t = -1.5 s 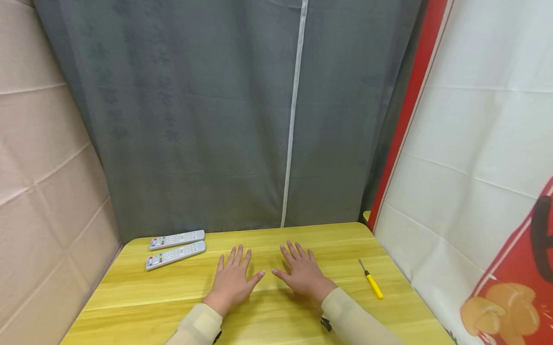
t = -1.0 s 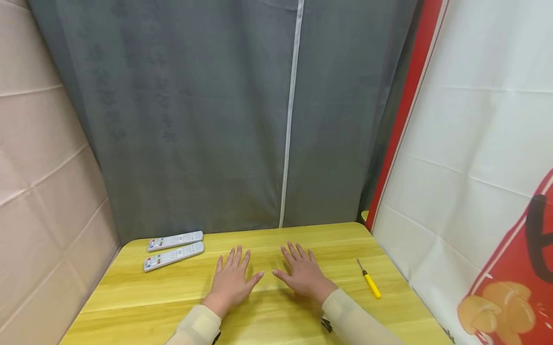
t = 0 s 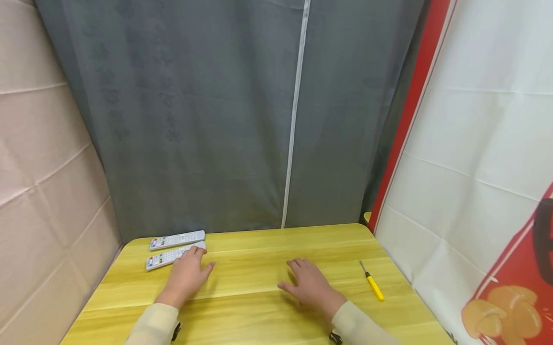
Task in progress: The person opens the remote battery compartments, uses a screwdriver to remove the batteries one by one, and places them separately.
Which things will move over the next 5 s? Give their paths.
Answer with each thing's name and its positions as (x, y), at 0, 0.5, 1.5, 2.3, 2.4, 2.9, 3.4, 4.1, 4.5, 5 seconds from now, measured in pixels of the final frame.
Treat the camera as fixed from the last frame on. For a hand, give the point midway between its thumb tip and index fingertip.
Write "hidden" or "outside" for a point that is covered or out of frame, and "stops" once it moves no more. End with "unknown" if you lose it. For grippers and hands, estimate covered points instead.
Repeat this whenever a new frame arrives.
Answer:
white remote control: (175, 256) (175, 256) (179, 252) (180, 253) (179, 253) (180, 256) (185, 255) (217, 256) (232, 258) (248, 263)
left hand: (207, 261) (182, 254) (177, 255) (177, 257) (177, 258) (179, 260) (185, 258) (218, 261) (233, 264) (250, 268)
right hand: (283, 276) (285, 280) (289, 287) (289, 286) (289, 286) (288, 286) (287, 284) (284, 280) (282, 275) (269, 266)

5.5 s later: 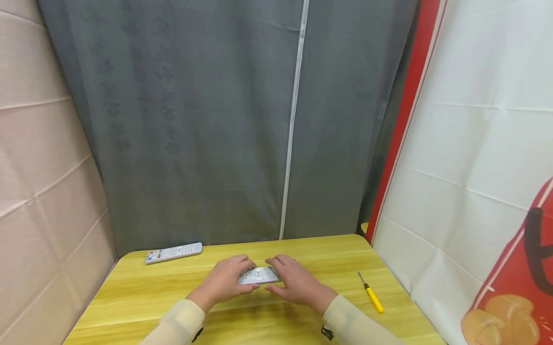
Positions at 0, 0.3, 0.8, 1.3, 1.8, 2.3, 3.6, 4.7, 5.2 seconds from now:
right hand: (264, 278) (263, 280) (262, 283) (263, 284) (264, 282) (267, 280) (274, 284) (270, 281) (267, 282)

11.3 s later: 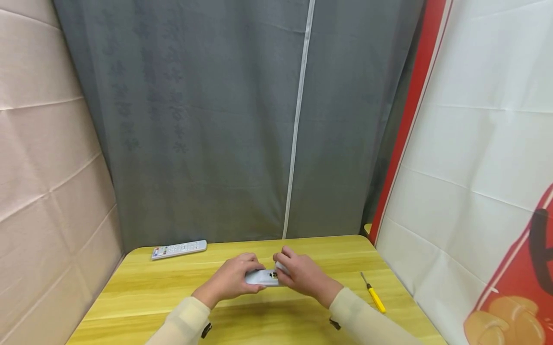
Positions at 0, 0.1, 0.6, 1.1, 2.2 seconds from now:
white battery cover: (281, 266) (284, 264) (303, 252) (315, 239) (320, 235)
right hand: (274, 269) (278, 266) (300, 253) (313, 241) (319, 236)

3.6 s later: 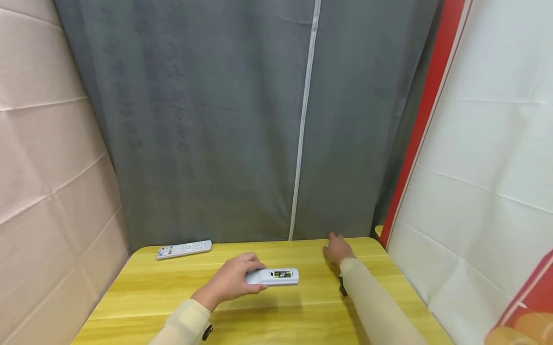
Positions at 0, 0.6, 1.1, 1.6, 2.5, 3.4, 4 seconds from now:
right hand: (327, 244) (296, 256) (279, 284) (278, 284) (278, 276) stops

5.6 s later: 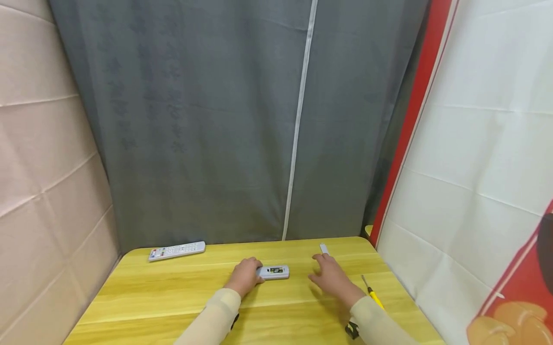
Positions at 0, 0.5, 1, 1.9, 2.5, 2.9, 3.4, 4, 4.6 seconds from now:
yellow-handled screwdriver: (374, 297) (374, 297) (374, 297) (374, 296) (371, 295) (371, 295) (369, 284) (359, 278) (332, 274)
right hand: (311, 270) (358, 276) (369, 289) (371, 294) (371, 294) (369, 294) (366, 284) (351, 277) (322, 276)

